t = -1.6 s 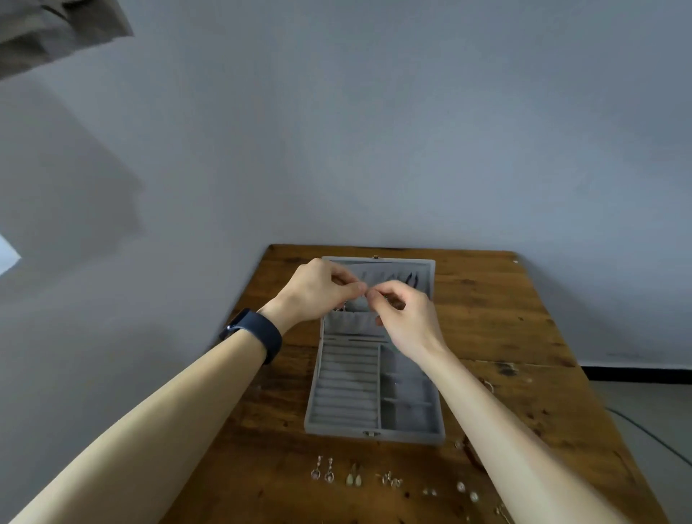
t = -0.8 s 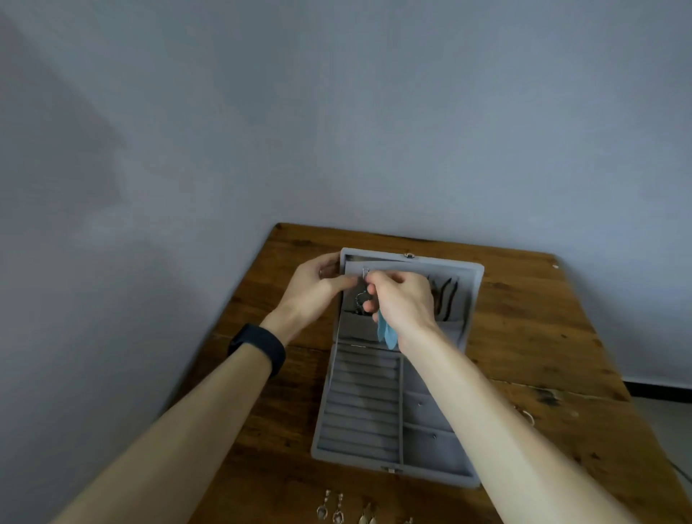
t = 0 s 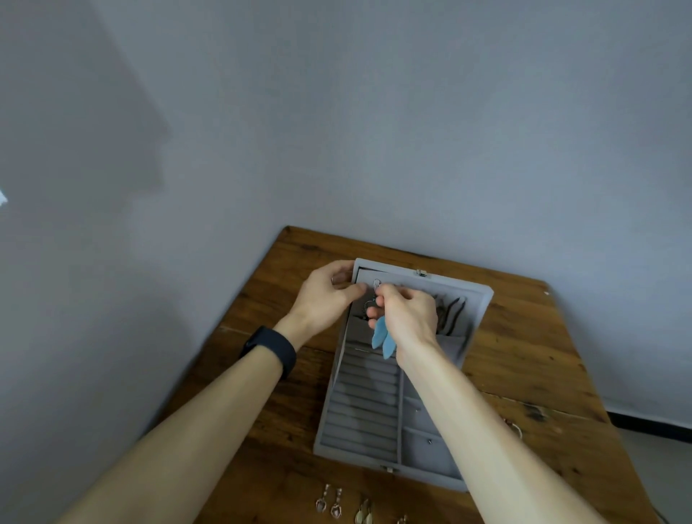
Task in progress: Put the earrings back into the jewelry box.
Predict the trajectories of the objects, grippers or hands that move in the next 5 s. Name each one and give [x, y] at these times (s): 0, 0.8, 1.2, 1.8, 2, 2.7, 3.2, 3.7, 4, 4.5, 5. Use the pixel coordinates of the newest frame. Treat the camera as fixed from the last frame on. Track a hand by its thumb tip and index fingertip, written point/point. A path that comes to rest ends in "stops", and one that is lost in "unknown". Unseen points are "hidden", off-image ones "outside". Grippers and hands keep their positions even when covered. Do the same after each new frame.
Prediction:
blue feather dangle earring: [383, 333] [387, 345] [395, 323] [383, 322] [382, 317] [382, 312] [376, 315] stops
left hand: [363, 282]/[361, 261] [361, 284]/[360, 264] [362, 283]/[361, 266] [362, 283]/[360, 267] [360, 284]/[358, 266] [361, 285]/[359, 269] [361, 285]/[357, 269] [363, 287]/[359, 270] [361, 322]/[352, 281] [356, 318]/[349, 289] [344, 386]/[336, 361]
right hand: [382, 287]/[375, 294] [377, 296]/[374, 302] [391, 310]/[403, 304] [382, 317]/[390, 315] [372, 331]/[389, 316] [397, 327]/[395, 319] [391, 340]/[388, 319] [383, 340]/[383, 324] [390, 345]/[394, 324] [427, 393]/[430, 372] [435, 496]/[431, 452]

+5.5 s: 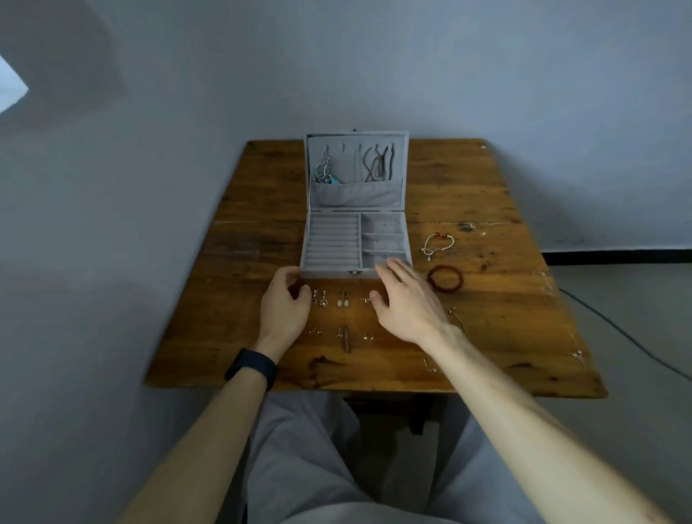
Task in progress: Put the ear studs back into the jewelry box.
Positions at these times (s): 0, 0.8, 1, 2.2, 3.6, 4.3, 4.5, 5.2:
silver oval drop earring: [315, 299] hidden hidden hidden [287, 253] stops
silver oval drop earring: [323, 299] hidden hidden [394, 309] [327, 218] [318, 226] stops
left hand: [306, 286]/[302, 267] [309, 296]/[312, 289] [308, 296]/[313, 290] [317, 285]/[321, 285] [279, 240]/[283, 242] [283, 245]/[286, 246] stops
right hand: [372, 288]/[379, 257] [321, 287]/[323, 284] [323, 288]/[323, 286] [399, 299]/[394, 292] [326, 215]/[323, 214] [316, 213]/[316, 216] [318, 214]/[320, 217] [324, 206]/[328, 208]

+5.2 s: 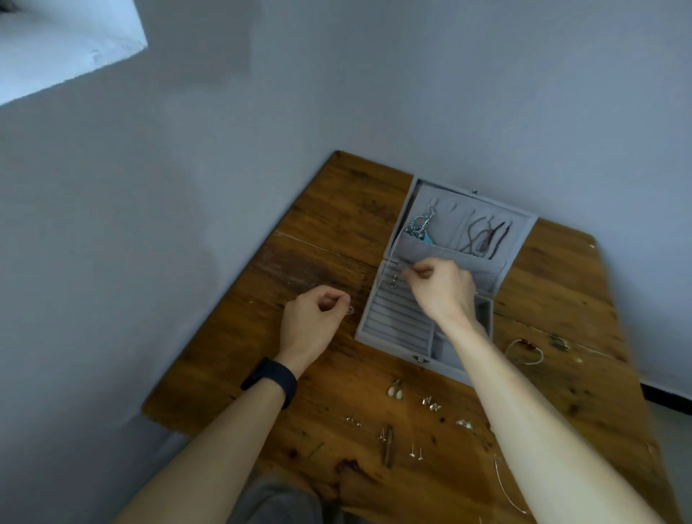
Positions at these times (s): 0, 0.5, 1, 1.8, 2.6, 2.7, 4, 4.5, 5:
silver oval drop earring: [350, 309] [388, 280] hidden hidden [386, 279] stops
pale teardrop earring: [391, 389] [391, 389] [391, 389] [391, 389] [391, 389] [391, 389] [391, 389] [398, 381] [406, 349]
pale teardrop earring: [399, 392] [399, 392] [399, 392] [399, 392] [399, 392] [399, 392] [421, 391] [478, 447] [456, 379]
left hand: [346, 296]/[349, 297] [390, 273]/[385, 274] [394, 269]/[383, 271] [391, 272]/[382, 269] [387, 284]/[385, 274] [379, 303]/[380, 289] [364, 378]/[370, 361] [401, 372]/[402, 362] [408, 333]/[414, 332]
right hand: [408, 266]/[410, 267] [449, 331]/[449, 327] [449, 334]/[446, 331] [447, 335]/[445, 334] [453, 347]/[451, 332] [458, 356]/[454, 340] [427, 395]/[425, 388] [486, 453]/[483, 437] [468, 380]/[460, 367]

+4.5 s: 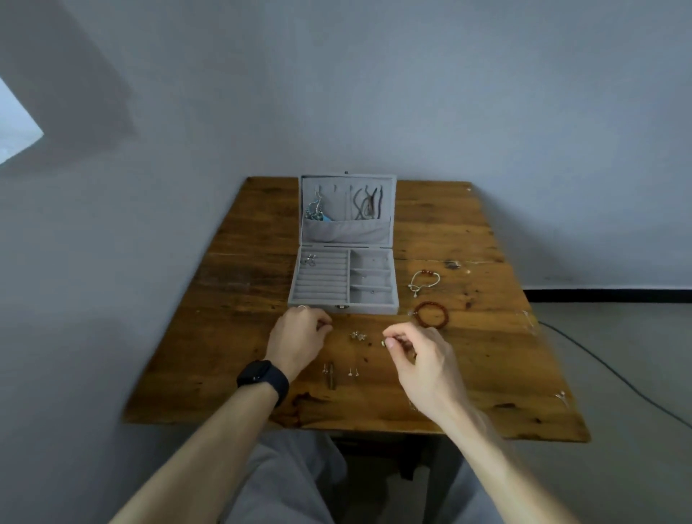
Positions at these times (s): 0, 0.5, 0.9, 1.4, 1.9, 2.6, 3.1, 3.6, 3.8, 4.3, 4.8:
pale teardrop earring: [330, 328] [324, 300] [331, 264] [332, 267] [334, 266] [334, 264] stops
pale teardrop earring: [384, 342] [359, 304] [343, 269] [345, 266] [345, 267] [343, 264] stops
sparkly flower stud earring: [355, 335] [355, 335] [355, 335] [355, 335] [355, 335] [355, 335] [355, 335] [355, 335] [355, 335] [345, 330] [331, 322]
left hand: [328, 320]/[329, 313] [320, 286]/[326, 285] [328, 257]/[331, 258] [332, 253]/[336, 255] [329, 247]/[328, 249] [324, 243]/[323, 240] [334, 249]/[336, 242] [340, 329]/[344, 317] [353, 335]/[353, 318] [343, 329]/[345, 322] [328, 319]/[334, 310]
right hand: [389, 344]/[384, 334] [365, 300]/[359, 295] [347, 263]/[343, 260] [351, 255]/[347, 253] [349, 255]/[345, 253] [353, 255]/[350, 247] [352, 257]/[348, 251] [377, 345]/[372, 333] [378, 350]/[376, 337] [364, 335]/[363, 327] [359, 331]/[350, 316]

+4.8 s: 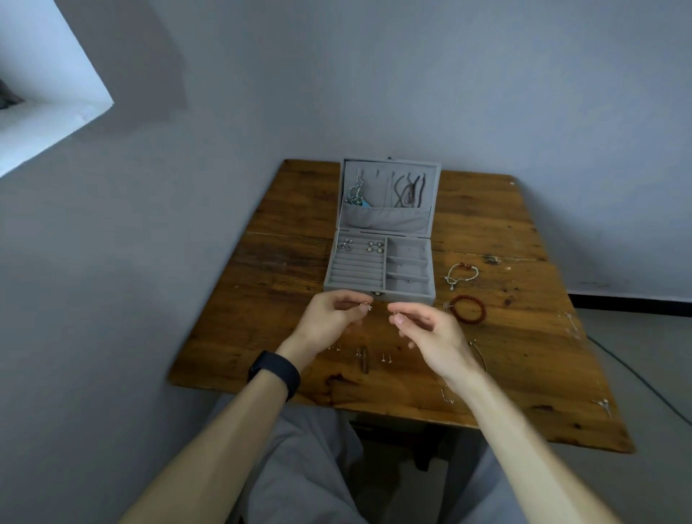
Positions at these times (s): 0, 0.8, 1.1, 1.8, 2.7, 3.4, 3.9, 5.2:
sparkly flower stud earring: [369, 307] [350, 285] [334, 255] [329, 252] [313, 255] [330, 252] [342, 252] [340, 253]
sparkly flower stud earring: [394, 313] [381, 291] [364, 264] [354, 255] [345, 256] stops
left hand: [366, 304]/[372, 296] [352, 285]/[358, 278] [335, 254]/[338, 249] [328, 251]/[331, 244] [312, 255]/[316, 248] [331, 249]/[331, 246] [342, 246]/[341, 246] [341, 252]/[339, 248]
right hand: [397, 318]/[389, 302] [384, 294]/[380, 284] [361, 264]/[362, 260] [354, 258]/[351, 253] [344, 256]/[344, 255] [346, 248]/[345, 249] [375, 276]/[374, 266] [349, 253]/[356, 245]

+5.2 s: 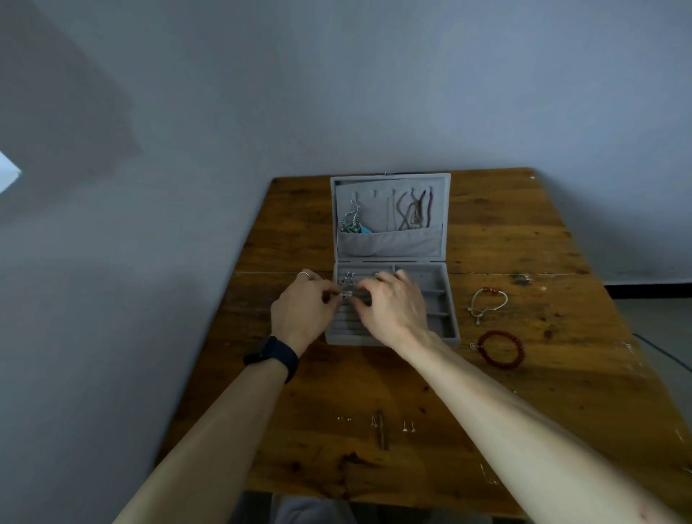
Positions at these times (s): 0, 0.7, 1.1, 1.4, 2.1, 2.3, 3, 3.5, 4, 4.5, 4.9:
tiny silver ear stud: [338, 418] [338, 418] [338, 418] [338, 418] [338, 418] [338, 418] [342, 415] [331, 405] [322, 344] [333, 315] [340, 316]
tiny silver ear stud: [349, 419] [349, 419] [349, 419] [349, 419] [349, 419] [349, 419] [349, 416] [349, 402] [378, 362] [365, 320] [354, 317]
left hand: [341, 293]/[339, 286] [339, 291]/[339, 286] [339, 291]/[340, 285] [339, 292]/[340, 286] [317, 380]/[322, 365] [332, 414]/[335, 393] [338, 412]/[338, 403] [328, 405]/[331, 403] [319, 344]/[319, 344] [332, 313]/[333, 312] [338, 311]/[338, 314]
right hand: [351, 294]/[358, 281] [351, 296]/[351, 285] [350, 293]/[348, 284] [352, 294]/[346, 284] [371, 407]/[369, 391] [361, 425]/[359, 409] [351, 419]/[352, 409] [355, 411]/[352, 402] [382, 365]/[380, 360] [368, 322]/[366, 318] [357, 317]/[357, 313]

